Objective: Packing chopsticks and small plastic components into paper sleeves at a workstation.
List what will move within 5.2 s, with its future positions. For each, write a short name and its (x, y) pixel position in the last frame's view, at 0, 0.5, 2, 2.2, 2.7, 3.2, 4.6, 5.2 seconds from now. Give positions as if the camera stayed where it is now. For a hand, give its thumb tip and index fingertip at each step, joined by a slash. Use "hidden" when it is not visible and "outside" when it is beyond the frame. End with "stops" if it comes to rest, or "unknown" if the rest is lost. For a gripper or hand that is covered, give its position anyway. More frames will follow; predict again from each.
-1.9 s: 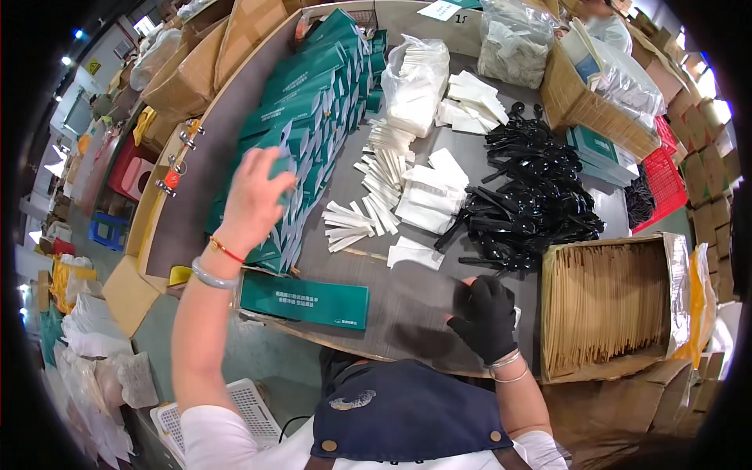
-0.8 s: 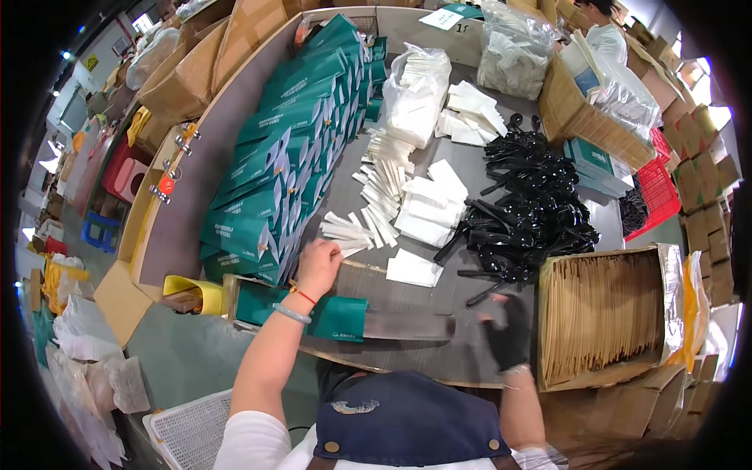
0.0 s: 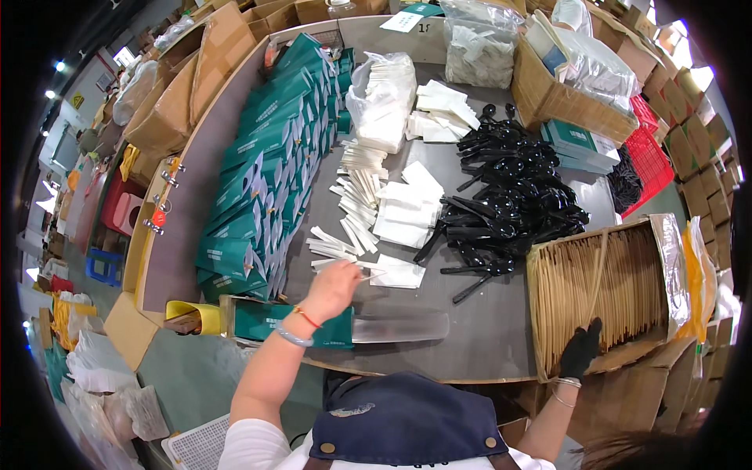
metal scoop: (398, 328) (398, 328) (398, 328) (398, 328) (398, 328) (398, 328) (426, 312) (426, 314)
pile of green paper sleeves: (273, 170) (273, 170) (273, 170) (273, 170) (273, 170) (273, 170) (268, 170) (277, 126)
green paper sleeve: (288, 323) (288, 323) (288, 323) (297, 318) (289, 319) (285, 323) (227, 241) hidden
pair of wooden chopsticks: (597, 282) (495, 257) (480, 267) (434, 286) (373, 322) (379, 339) hidden hidden
white folded napkin: hidden hidden (387, 276) (394, 328) (393, 333) (368, 341) hidden hidden
black plastic spoon: hidden hidden (462, 289) (470, 283) (425, 306) (382, 325) hidden hidden
left hand: (355, 280)/(353, 279) (376, 280)/(374, 275) (371, 284)/(369, 283) (372, 330)/(373, 326) (368, 352)/(373, 337) (358, 355)/(356, 315) (263, 298)/(229, 242) (299, 205)/(270, 158)
right hand: (584, 326)/(587, 319) (497, 290)/(502, 285) (492, 288)/(493, 284) (460, 301)/(461, 293) (413, 328)/(413, 317) (418, 342)/(402, 324) (445, 336)/(459, 310) (439, 340)/(455, 316)

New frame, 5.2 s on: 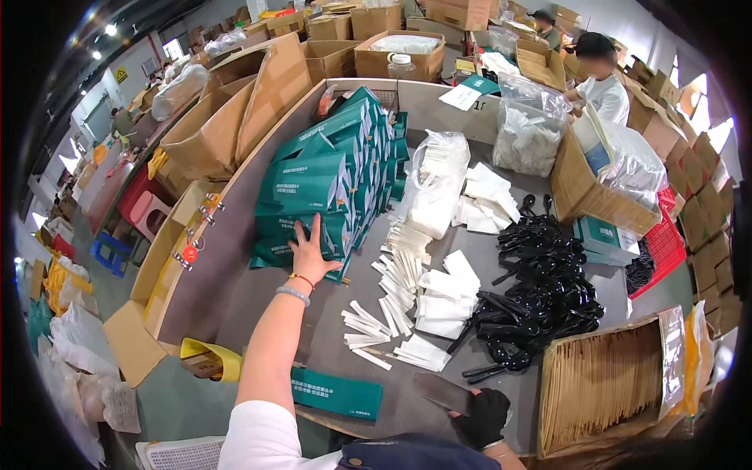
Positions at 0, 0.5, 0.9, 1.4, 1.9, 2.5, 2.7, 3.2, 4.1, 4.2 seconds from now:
metal scoop: (447, 394) (448, 395) (429, 403) (403, 405) (421, 402) stops
pile of green paper sleeves: (327, 182) (326, 212) (323, 230) stops
pair of wooden chopsticks: hidden hidden hidden hidden hidden hidden (594, 377) (534, 343) (408, 407) (401, 411)
white folded napkin: hidden hidden hidden hidden hidden hidden hidden (435, 304) (424, 402) (420, 405)
black plastic spoon: hidden hidden hidden hidden (494, 372) (494, 372) (494, 372) (494, 372) (429, 393) (421, 396)
left hand: (336, 268)/(316, 216) (313, 318)/(312, 290) (383, 400)/(367, 368) (383, 401)/(359, 365) (366, 340)/(364, 339) (404, 338)/(403, 336) (410, 330)/(409, 326) (425, 312)/(426, 310) (398, 420)/(405, 412) (397, 420)/(404, 412)
right hand: (454, 416)/(472, 397) (460, 415)/(478, 392) (449, 422)/(462, 395) (405, 419)/(413, 394) (571, 406)/(581, 402) (563, 408)/(567, 409) (578, 408)/(579, 406) (525, 379)/(526, 374) (464, 389)/(463, 385) (450, 398)/(451, 394)

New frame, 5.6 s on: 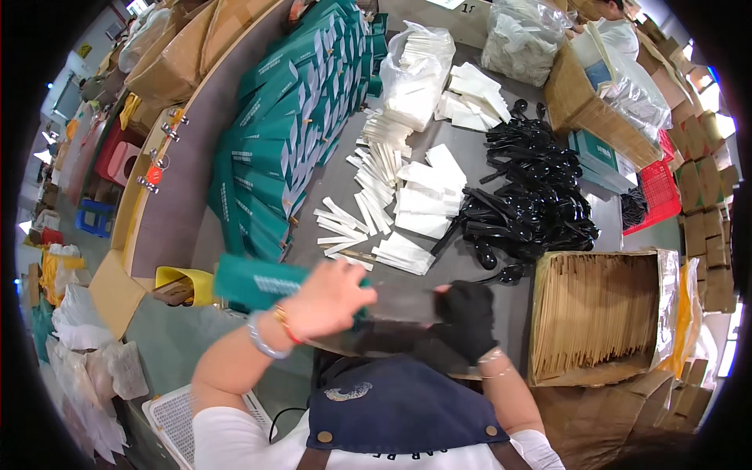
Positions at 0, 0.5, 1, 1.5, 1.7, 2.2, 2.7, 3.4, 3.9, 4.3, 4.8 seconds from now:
metal scoop: (405, 302) (410, 313) (403, 313) (403, 313) (403, 313) (403, 313) (403, 313) (407, 310) (412, 302) (396, 308) (378, 310)
green paper sleeve: (282, 286) (242, 229) (242, 229) (242, 229) (242, 229) (242, 229) (242, 229) (242, 229) hidden hidden hidden
green paper sleeve: hidden (286, 300) (286, 300) (286, 300) (286, 300) (291, 302) (288, 300) (311, 305) (243, 245) stops
pair of wooden chopsticks: hidden hidden hidden hidden (589, 298) (453, 272) (399, 318) hidden hidden hidden hidden
white folded napkin: hidden hidden hidden (407, 254) (403, 308) (395, 311) (386, 315) hidden hidden hidden hidden
black plastic spoon: hidden (493, 278) (493, 278) (493, 278) (493, 278) (446, 293) (398, 306) hidden hidden hidden hidden
left hand: (342, 310)/(360, 297) (358, 311)/(329, 270) (364, 261)/(362, 242) (390, 267)/(385, 256) (386, 309)/(386, 298) (372, 327)/(380, 318) (352, 334)/(357, 300) (372, 326)/(395, 302) (341, 297)/(328, 261) (361, 313)/(333, 271) (353, 295)/(349, 267)
right hand: (430, 326)/(441, 293) (439, 337)/(450, 304) (460, 307)/(469, 287) (548, 334)/(554, 335) (565, 328)/(564, 329) (488, 287)/(486, 276) (438, 327)/(432, 308) (396, 328)/(406, 299) (435, 329)/(451, 297) (426, 334)/(438, 302) (395, 325)/(401, 290)

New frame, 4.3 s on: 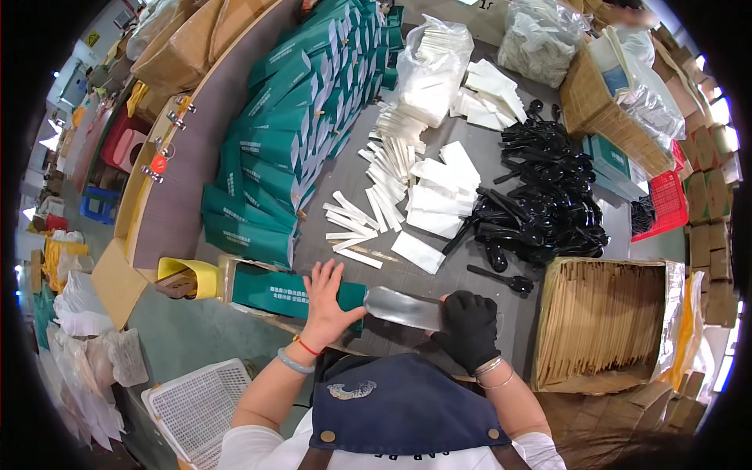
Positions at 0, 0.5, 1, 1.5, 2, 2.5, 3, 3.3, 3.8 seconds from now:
metal scoop: (407, 309) (388, 312) (435, 317) stops
green paper sleeve: (291, 294) (293, 294) (291, 295) (291, 295) (295, 294) (289, 297) (298, 298) (309, 299) (313, 296)
pair of wooden chopsticks: hidden hidden hidden hidden (475, 267) (376, 301) (411, 315) (409, 321) hidden
white folded napkin: (418, 251) (418, 251) (423, 255) (424, 287) (405, 310) (386, 315) (391, 304) hidden hidden
black plastic spoon: (503, 280) (503, 280) (503, 280) (503, 280) (478, 288) (451, 296) (422, 304) (403, 306) hidden
left hand: (367, 311)/(341, 267) (360, 292)/(357, 263) (404, 251)/(407, 246) (400, 294)/(399, 280) (381, 314)/(384, 310) (361, 336)/(373, 313) (366, 331)/(374, 294) (378, 330)/(390, 292) (381, 323)/(401, 293)
right hand: (433, 334)/(447, 303) (402, 324)/(410, 290) (557, 340)/(565, 336) (555, 340)/(562, 335) (492, 283)/(493, 276) (403, 309)/(405, 300) (419, 330)/(410, 306) (428, 323)/(429, 318) (399, 322)/(413, 304)

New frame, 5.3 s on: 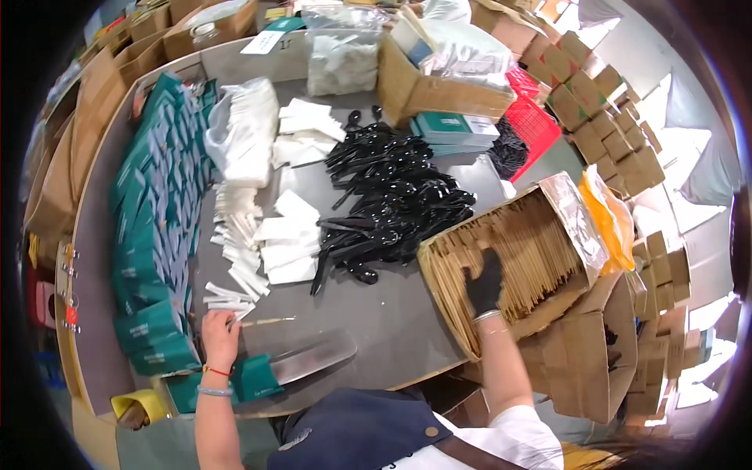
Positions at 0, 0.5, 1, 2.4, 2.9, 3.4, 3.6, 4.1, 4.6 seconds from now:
metal scoop: (313, 358) (313, 358) (313, 358) (313, 358) (313, 358) (313, 358) (313, 358) (300, 366) (300, 344)
green paper sleeve: (235, 383) (235, 383) (235, 383) (235, 383) (213, 384) (211, 385) (222, 384) (229, 388) (145, 323)
pair of wooden chopsticks: hidden hidden hidden (345, 225) (315, 326) (321, 359) (308, 361) hidden hidden
white folded napkin: hidden hidden hidden (295, 320) (312, 357) (306, 362) hidden hidden hidden
pile of white napkins: (289, 240) (289, 240) (291, 236) (289, 276) stops
left hand: (236, 326)/(231, 318) (238, 320)/(236, 321) (291, 272)/(290, 268) (295, 343)/(287, 333) (305, 385)/(305, 371) (286, 392)/(271, 357) (300, 385)/(287, 350) (299, 378)/(305, 359) (247, 359)/(223, 335)
right hand: (462, 268)/(480, 247) (496, 251)/(517, 247) (487, 272)/(505, 262) (370, 239)/(375, 231) (345, 315)/(349, 308) (352, 354)/(333, 340) (328, 370)/(311, 354) (328, 368)/(322, 341) (351, 352)/(351, 319)

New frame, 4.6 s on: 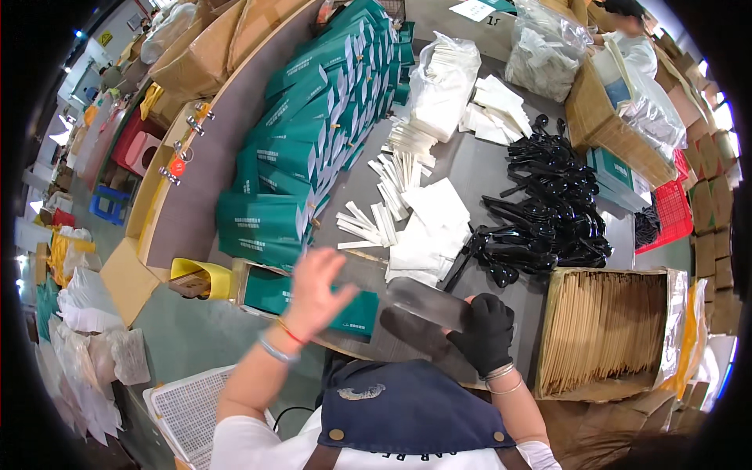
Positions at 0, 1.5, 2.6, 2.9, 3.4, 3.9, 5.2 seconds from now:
metal scoop: (429, 304) (422, 321) (422, 321) (422, 321) (422, 321) (417, 323) (412, 321)
green paper sleeve: (308, 302) (308, 302) (308, 300) (309, 302) (318, 303) (322, 310) (255, 218)
pair of wooden chopsticks: hidden (612, 318) (543, 299) (425, 309) (410, 325) hidden hidden
white folded napkin: hidden (412, 282) (411, 318) (407, 325) hidden hidden hidden
black plastic spoon: hidden hidden (521, 313) (410, 316) (409, 313) hidden hidden
left hand: (348, 291)/(338, 258) (399, 271)/(401, 256) (390, 337)/(398, 328) (379, 347)/(390, 329) (385, 338)/(395, 303) (381, 334)/(401, 323) (353, 244)/(353, 235)
right hand: (449, 332)/(469, 304) (593, 343)/(595, 344) (522, 338)/(535, 324) (445, 337)/(450, 317) (428, 332)/(428, 323) (417, 341)/(428, 311) (527, 319)/(541, 310)

